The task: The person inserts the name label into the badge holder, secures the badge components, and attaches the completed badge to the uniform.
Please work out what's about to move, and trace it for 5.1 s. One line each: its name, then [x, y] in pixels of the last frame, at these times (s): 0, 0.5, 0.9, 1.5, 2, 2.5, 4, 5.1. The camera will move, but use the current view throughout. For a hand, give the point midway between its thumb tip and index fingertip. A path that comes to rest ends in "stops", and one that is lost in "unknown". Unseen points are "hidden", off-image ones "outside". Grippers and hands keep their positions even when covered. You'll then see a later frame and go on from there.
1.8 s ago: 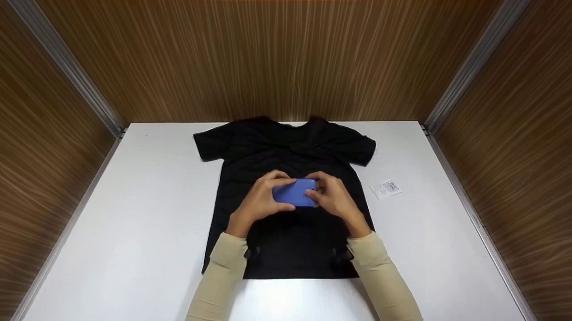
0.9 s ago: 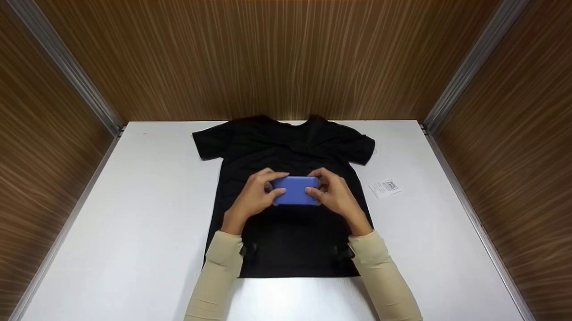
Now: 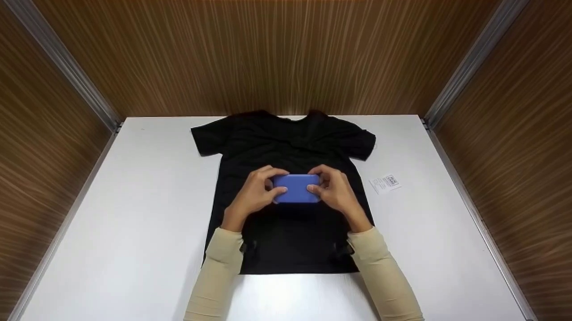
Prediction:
blue badge holder frame with clear window: [294, 188] [293, 188] [292, 188] [290, 188] [289, 188] [289, 188] [283, 188] [278, 188]
left hand: [293, 181] [293, 179] [291, 178] [289, 179] [289, 178] [288, 179] [282, 179] [277, 179]

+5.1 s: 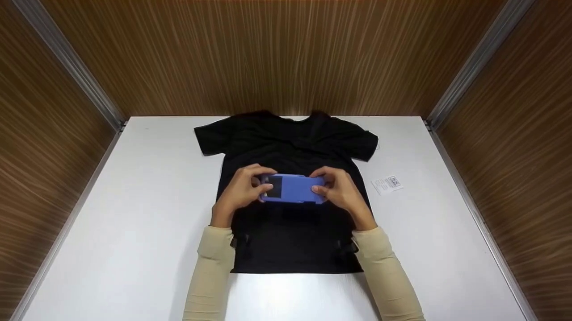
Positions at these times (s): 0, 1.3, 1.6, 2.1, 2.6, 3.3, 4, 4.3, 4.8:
blue badge holder frame with clear window: [281, 188] [275, 188] [272, 187] [266, 183] stops
blue badge holder back cover: [303, 189] [307, 189] [309, 188] [311, 187] [311, 189] [307, 196] [300, 206] stops
left hand: [280, 179] [274, 179] [271, 178] [264, 174] stops
right hand: [316, 182] [319, 182] [322, 182] [324, 181] [324, 182] [319, 189] [312, 199] stops

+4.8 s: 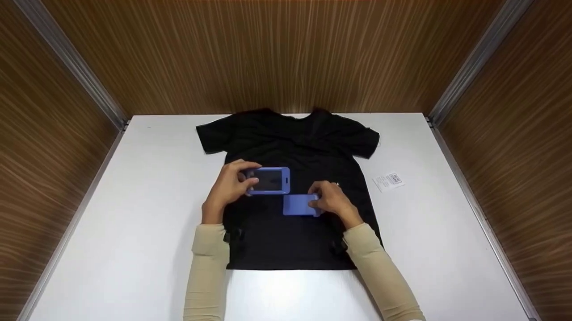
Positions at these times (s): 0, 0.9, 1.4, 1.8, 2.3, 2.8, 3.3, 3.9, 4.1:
right hand: [314, 198] [314, 198] [314, 199] [314, 199] [315, 200] [317, 198] [331, 188] [361, 175] [374, 171]

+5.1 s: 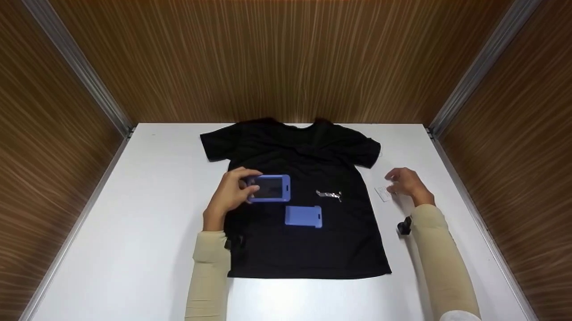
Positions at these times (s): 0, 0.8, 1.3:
white printed name label: [387, 192] [389, 184] [384, 173]
right hand: [392, 182] [398, 175] [391, 164]

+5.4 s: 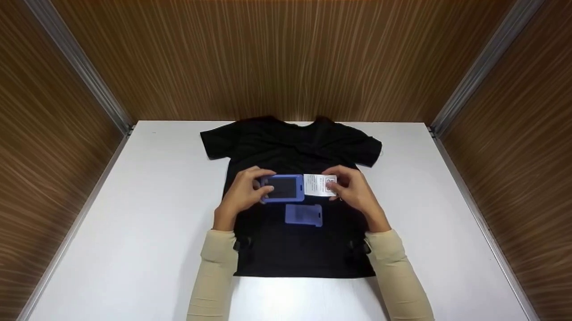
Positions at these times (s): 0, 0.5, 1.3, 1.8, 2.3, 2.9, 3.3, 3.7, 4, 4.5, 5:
blue badge holder frame with clear window: [282, 188] [282, 188] [291, 190] [294, 192] [295, 193] [297, 194] [297, 193] [296, 193] [296, 193] [296, 193] [287, 189]
white printed name label: [321, 185] [318, 185] [308, 190] [303, 192] [300, 193] [297, 194] [297, 194] [296, 193] [296, 194] [294, 193] [286, 189]
left hand: [280, 180] [280, 180] [289, 183] [293, 184] [295, 184] [296, 185] [295, 185] [294, 185] [294, 185] [292, 184] [284, 180]
right hand: [330, 179] [329, 179] [320, 183] [316, 185] [313, 187] [310, 188] [310, 187] [314, 185] stops

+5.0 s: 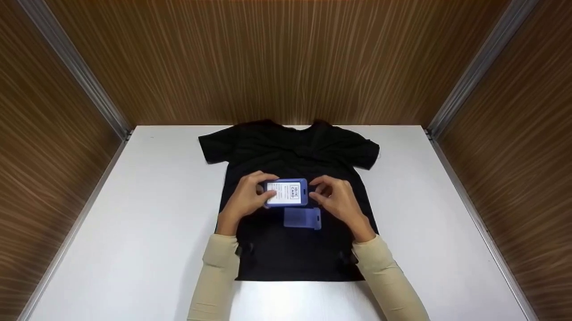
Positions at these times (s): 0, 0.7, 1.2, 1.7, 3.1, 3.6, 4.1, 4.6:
blue badge holder frame with clear window: [285, 193] [277, 188] stops
blue badge holder back cover: [302, 218] [302, 218] [302, 218] [302, 219] [303, 218] [310, 199] [316, 194] [320, 187]
white printed name label: [283, 193] [275, 188] stops
left hand: [282, 184] [273, 180] stops
right hand: [316, 188] [314, 207] [318, 210] [319, 214] [317, 215] [323, 193] [327, 184] [333, 177]

